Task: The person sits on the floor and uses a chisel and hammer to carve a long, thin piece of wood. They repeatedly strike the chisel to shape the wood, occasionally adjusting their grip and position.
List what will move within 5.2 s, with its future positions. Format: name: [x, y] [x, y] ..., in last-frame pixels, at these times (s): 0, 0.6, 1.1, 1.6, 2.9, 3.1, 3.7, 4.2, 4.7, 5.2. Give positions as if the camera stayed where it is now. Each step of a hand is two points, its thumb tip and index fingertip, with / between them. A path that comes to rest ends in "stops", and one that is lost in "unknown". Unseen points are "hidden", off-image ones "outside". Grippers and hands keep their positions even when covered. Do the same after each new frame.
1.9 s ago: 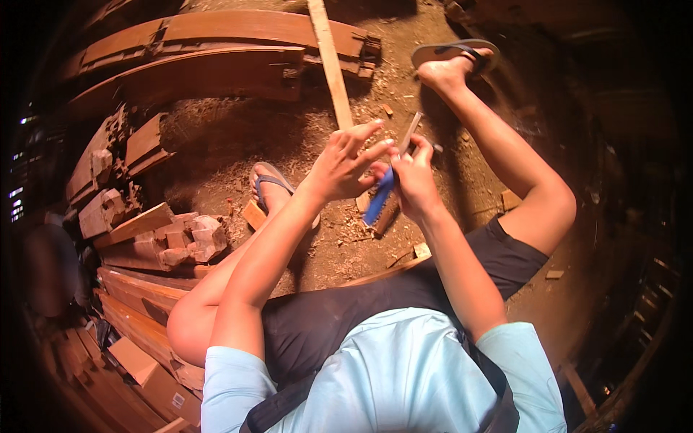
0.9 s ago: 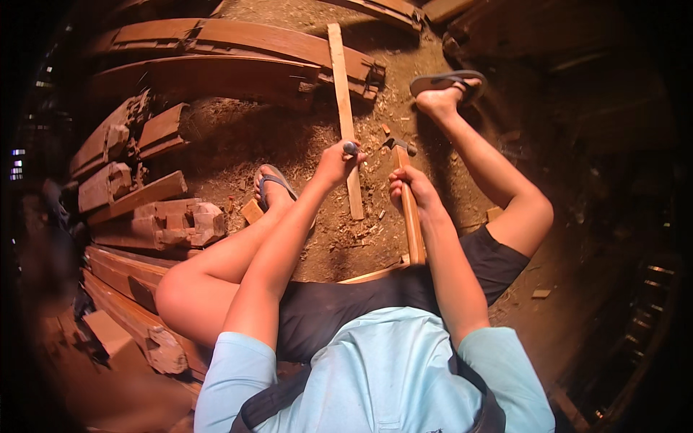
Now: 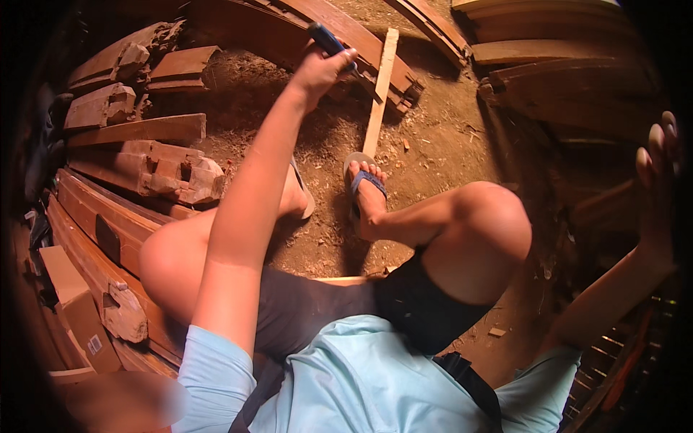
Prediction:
blue-handled chisel: [344, 58] [371, 79] [375, 90] [388, 91] [387, 87] [384, 88] [370, 83] [368, 86] [372, 88] [367, 111]
claw hammer with wooden handle: [435, 144] [437, 96] [423, 92] [427, 84] [425, 84] [425, 86] [438, 66] [422, 64] [414, 55] [411, 51]
left hand: [355, 51]/[345, 45] [383, 85]/[380, 80] [393, 92]/[385, 96] [403, 89]/[402, 98] [400, 82]/[394, 80] [396, 83]/[391, 84] [387, 77]/[383, 78] [385, 79]/[381, 80] [388, 81]/[383, 77] [381, 103]/[371, 108]

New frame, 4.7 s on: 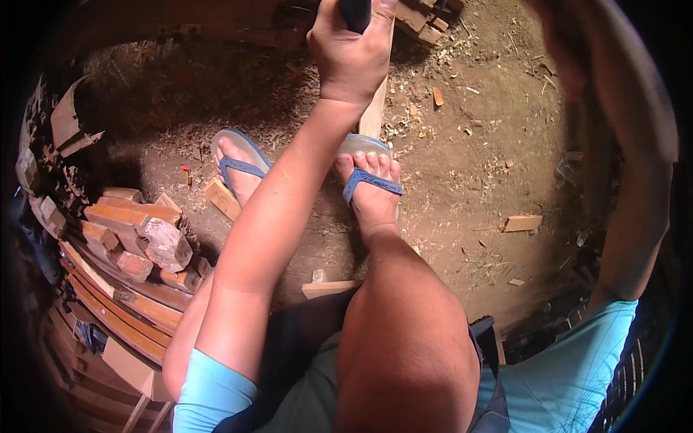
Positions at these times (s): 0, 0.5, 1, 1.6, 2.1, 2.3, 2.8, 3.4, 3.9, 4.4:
blue-handled chisel: [355, 16] [356, 56] [308, 23] [336, 28] [341, 54] [320, 30] [286, 38] [274, 108] [267, 109] [306, 87]
claw hammer with wooden handle: [590, 114] [587, 94] [572, 105] [574, 115] [576, 123] [586, 123] [561, 124] [459, 156] [441, 156] hidden
left hand: outside [383, 35]/[364, 47] outside/[325, 17] [366, 6]/[352, 12] [370, 30]/[352, 42] [358, 13]/[340, 26] [321, 7]/[313, 36] [290, 87]/[285, 100] [308, 87]/[299, 102] [343, 69]/[329, 89]

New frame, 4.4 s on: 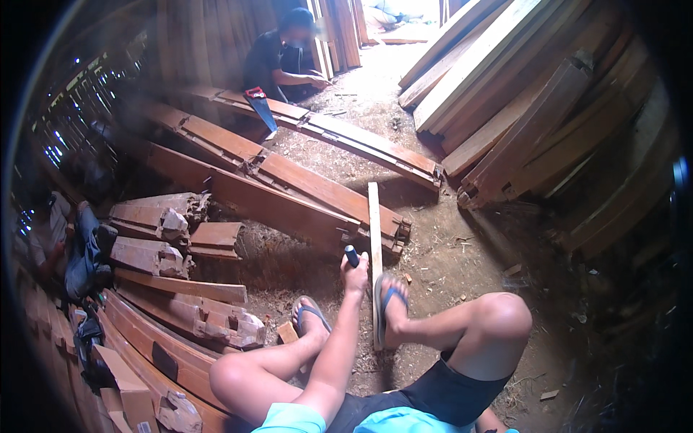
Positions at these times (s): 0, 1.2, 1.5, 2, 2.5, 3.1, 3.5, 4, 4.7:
blue-handled chisel: [353, 259] [389, 304] [386, 318] [383, 325] [382, 335] [382, 334] [381, 334] [384, 337] [386, 343]
claw hammer with wooden handle: hidden [486, 301] [447, 304] [432, 312] [421, 346] [414, 351] [415, 351] [413, 354] [420, 346]
left hand: [364, 252]/[360, 260] [393, 316]/[393, 312] [391, 329]/[389, 326] [388, 336]/[388, 333] [386, 343]/[386, 339] [388, 340]/[387, 337] stops
right hand: [460, 368]/[466, 365] [479, 324]/[473, 299] [445, 331]/[430, 312] [430, 336]/[416, 316] [414, 347]/[409, 343] [408, 352]/[403, 350] [412, 349]/[406, 354] [416, 352]/[413, 357] [422, 344]/[417, 358]

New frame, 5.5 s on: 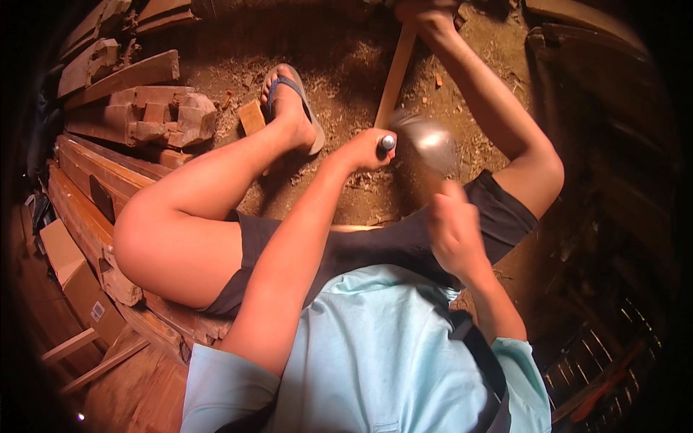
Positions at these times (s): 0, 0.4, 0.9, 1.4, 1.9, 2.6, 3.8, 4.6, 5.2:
blue-handled chisel: [384, 146] [382, 146] [381, 137] [368, 129] [372, 137] [388, 155] [376, 141] [385, 140] [391, 138]
claw hammer with wooden handle: [442, 195] [424, 189] [495, 160] [468, 163] [460, 158] [422, 155] [410, 166] [430, 187] [442, 170]
left hand: [386, 156]/[388, 154] [389, 154]/[391, 149] [387, 151]/[383, 148] [380, 145]/[378, 141] [386, 148]/[380, 146] [390, 165]/[390, 161] [383, 153]/[383, 151] [389, 151]/[391, 148] [393, 150]/[394, 150]
right hand: [439, 201]/[432, 202] [427, 192]/[424, 198] [499, 170]/[463, 179] [481, 160]/[450, 170] [461, 155]/[443, 177] [420, 156]/[421, 173] [403, 169]/[403, 179] [426, 189]/[421, 201] [449, 173]/[426, 189]

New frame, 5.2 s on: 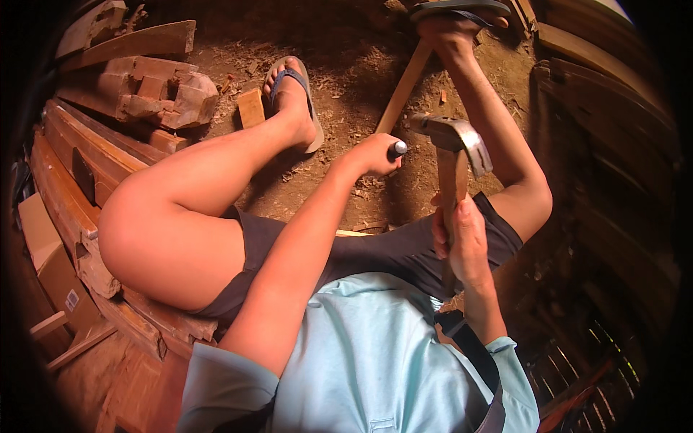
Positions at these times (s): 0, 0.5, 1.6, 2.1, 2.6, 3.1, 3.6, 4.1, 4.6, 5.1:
blue-handled chisel: [395, 150] [396, 155] [400, 145] [404, 140] [394, 139] [398, 139] [403, 147] [388, 147] [393, 115] [393, 114]
claw hammer with wooden handle: [453, 195] [439, 210] [437, 196] [487, 189] [506, 176] [456, 189] [433, 204] [461, 190] [460, 190] [448, 192]
left hand: [396, 163]/[397, 162] [398, 166]/[401, 166] [400, 160]/[404, 163] [404, 158]/[407, 160] [395, 156]/[396, 154] [399, 156]/[397, 150] [402, 163]/[405, 158] [393, 158]/[395, 162] [402, 131]/[399, 127] [396, 130]/[400, 126]
right hand: [461, 199]/[433, 210] [450, 203]/[428, 217] [448, 187]/[431, 202] [490, 192]/[462, 200] [521, 184]/[480, 181] [465, 183]/[440, 192] [431, 198]/[421, 207] [459, 190]/[447, 201] [466, 179]/[448, 191] [451, 180]/[437, 194]

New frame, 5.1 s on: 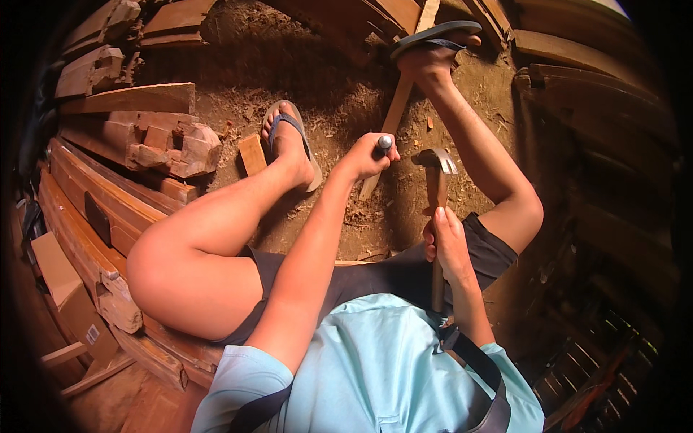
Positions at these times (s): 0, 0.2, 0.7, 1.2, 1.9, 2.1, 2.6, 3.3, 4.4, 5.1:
blue-handled chisel: [381, 148] [391, 156] [398, 164] [396, 168] [413, 167] [413, 157] [423, 165] [365, 130] [398, 119] [396, 123]
claw hammer with wooden handle: [437, 216] [439, 214] [480, 239] [438, 230] [487, 242] [531, 258] [539, 286] [481, 250] [475, 231] [480, 217]
left hand: [386, 163]/[389, 159] [391, 167]/[394, 166] [396, 173]/[401, 173] [395, 180]/[399, 176] [407, 178]/[407, 177] [409, 177]/[410, 175] [423, 174]/[426, 171] [380, 133]/[373, 122] [427, 126]/[404, 118] [423, 125]/[398, 129]
right hand: [439, 206]/[428, 219] [439, 204]/[430, 218] [481, 248]/[451, 237] [442, 235]/[434, 239] [489, 270]/[466, 269] [524, 289]/[493, 277] [517, 300]/[488, 276] [505, 233]/[467, 249] [494, 220]/[458, 233] [495, 207]/[463, 221]

